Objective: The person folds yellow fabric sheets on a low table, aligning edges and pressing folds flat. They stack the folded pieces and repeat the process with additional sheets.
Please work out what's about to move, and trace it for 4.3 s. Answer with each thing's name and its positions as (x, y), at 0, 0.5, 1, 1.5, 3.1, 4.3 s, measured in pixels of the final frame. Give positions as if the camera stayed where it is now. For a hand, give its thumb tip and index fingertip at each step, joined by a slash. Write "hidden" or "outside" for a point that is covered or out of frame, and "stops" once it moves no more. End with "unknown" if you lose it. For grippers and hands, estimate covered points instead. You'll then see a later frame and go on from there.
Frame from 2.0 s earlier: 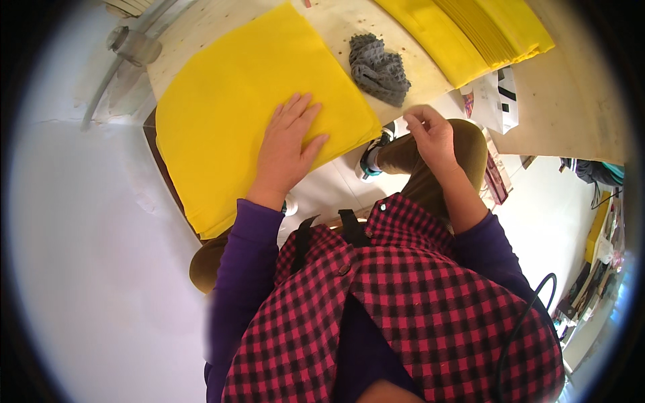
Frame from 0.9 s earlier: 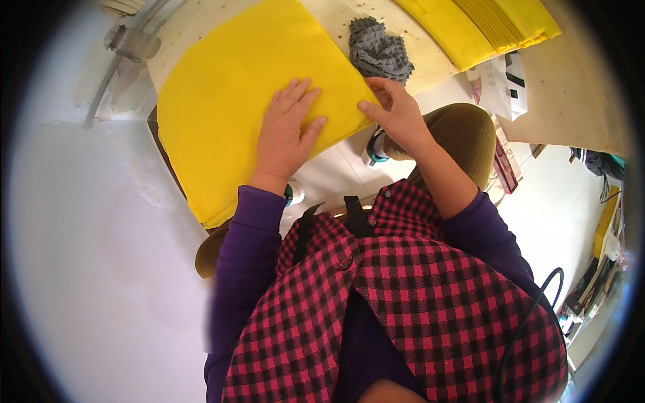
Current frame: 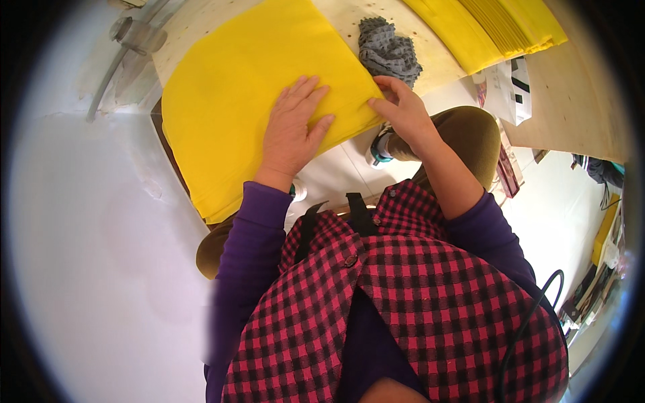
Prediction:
right hand: (370, 100)/(374, 82) (366, 95)/(376, 80) (368, 94)/(377, 80) (368, 101)/(377, 80) (375, 103)/(377, 73) (391, 69)/(390, 76)

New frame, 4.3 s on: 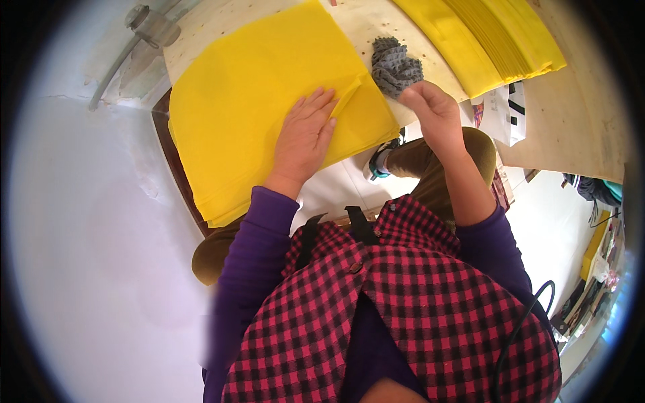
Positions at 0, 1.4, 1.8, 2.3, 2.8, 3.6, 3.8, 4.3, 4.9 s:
right hand: (403, 90)/(401, 97) (386, 125)/(384, 114) (385, 114)/(386, 112) (380, 102)/(384, 101) (382, 102)/(383, 102) (371, 95)/(371, 95) (369, 94)/(369, 92) (365, 80)/(360, 79) (396, 93)/(397, 80)

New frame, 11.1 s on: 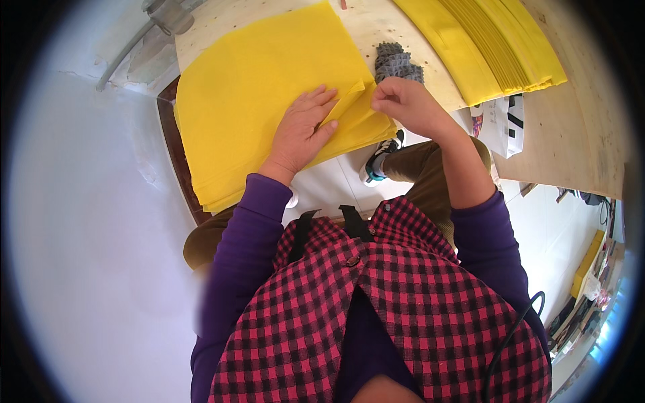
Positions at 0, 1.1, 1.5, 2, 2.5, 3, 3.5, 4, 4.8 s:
bunch of yellow fabric sheets: (276, 97) (263, 95) (264, 96) (258, 88) (261, 89) (254, 76) (256, 80) (260, 78) (252, 80)
left hand: (336, 123)/(337, 100) (302, 141)/(309, 112) (204, 188)/(208, 163) (201, 170)/(199, 157) (202, 164)/(204, 157) (172, 147)/(177, 137) (173, 138)/(180, 136) (183, 140)/(191, 134) (205, 152)/(184, 125)
right hand: (376, 105)/(379, 103) (363, 107)/(359, 97) (368, 106)/(366, 99) (372, 91)/(370, 89) (369, 88)/(368, 87) (363, 64)/(359, 61) (359, 58)/(362, 56) (375, 54)/(374, 52) (284, 102)/(272, 78)

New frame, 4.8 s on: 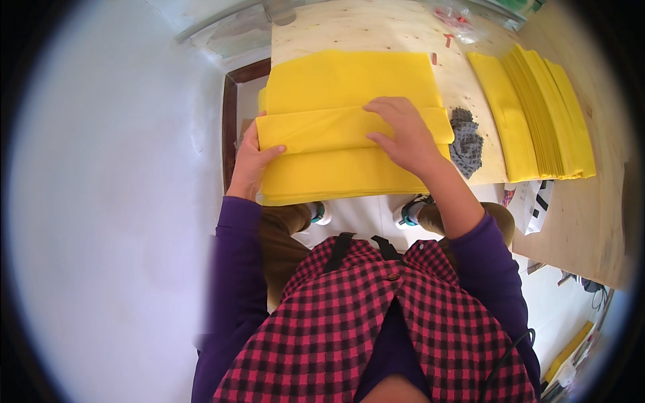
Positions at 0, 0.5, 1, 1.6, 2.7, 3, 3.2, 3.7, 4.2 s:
bunch of yellow fabric sheets: (352, 103) (343, 101) (323, 105) (322, 106) (342, 106) (342, 107) (338, 107) (335, 106) (347, 104)
left hand: (286, 146)/(271, 114) (250, 126)/(271, 116) (263, 131)/(274, 119) (284, 147)/(274, 114) (278, 152)/(280, 139) (282, 155)/(281, 134) (285, 156)/(279, 129) (280, 150)/(276, 125) (281, 160)/(276, 135)
right hand: (373, 133)/(372, 110) (335, 122)/(329, 115) (333, 171)/(333, 162) (327, 160)/(315, 121) (428, 138)/(430, 97) (421, 138)/(421, 99) (400, 149)/(392, 109) (356, 183)/(351, 155) (438, 142)/(451, 93)

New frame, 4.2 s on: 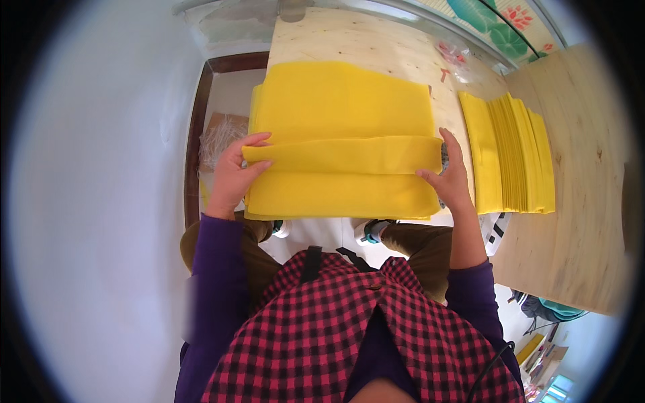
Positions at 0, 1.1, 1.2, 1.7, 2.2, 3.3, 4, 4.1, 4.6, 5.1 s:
bunch of yellow fabric sheets: (347, 121) (352, 142) (354, 142) (350, 141) (345, 134) (347, 121) (346, 123) (346, 122) (350, 121) (352, 123)
left hand: (268, 164)/(268, 136) (270, 170)/(257, 129) (271, 169)/(258, 129) (269, 170)/(258, 130) (258, 167)/(263, 156) (251, 140)/(255, 144) (254, 145)/(245, 159) (254, 146)/(245, 159) (263, 145)/(254, 152) (266, 143)/(255, 151)
right hand: (420, 171)/(442, 129) (424, 187)/(445, 155) (421, 191)/(442, 157) (421, 191)/(435, 159) (428, 176)/(427, 170) (428, 157)/(425, 157) (423, 162)/(435, 149) (424, 161)/(436, 148) (431, 154)/(447, 139) (327, 166)/(343, 128)

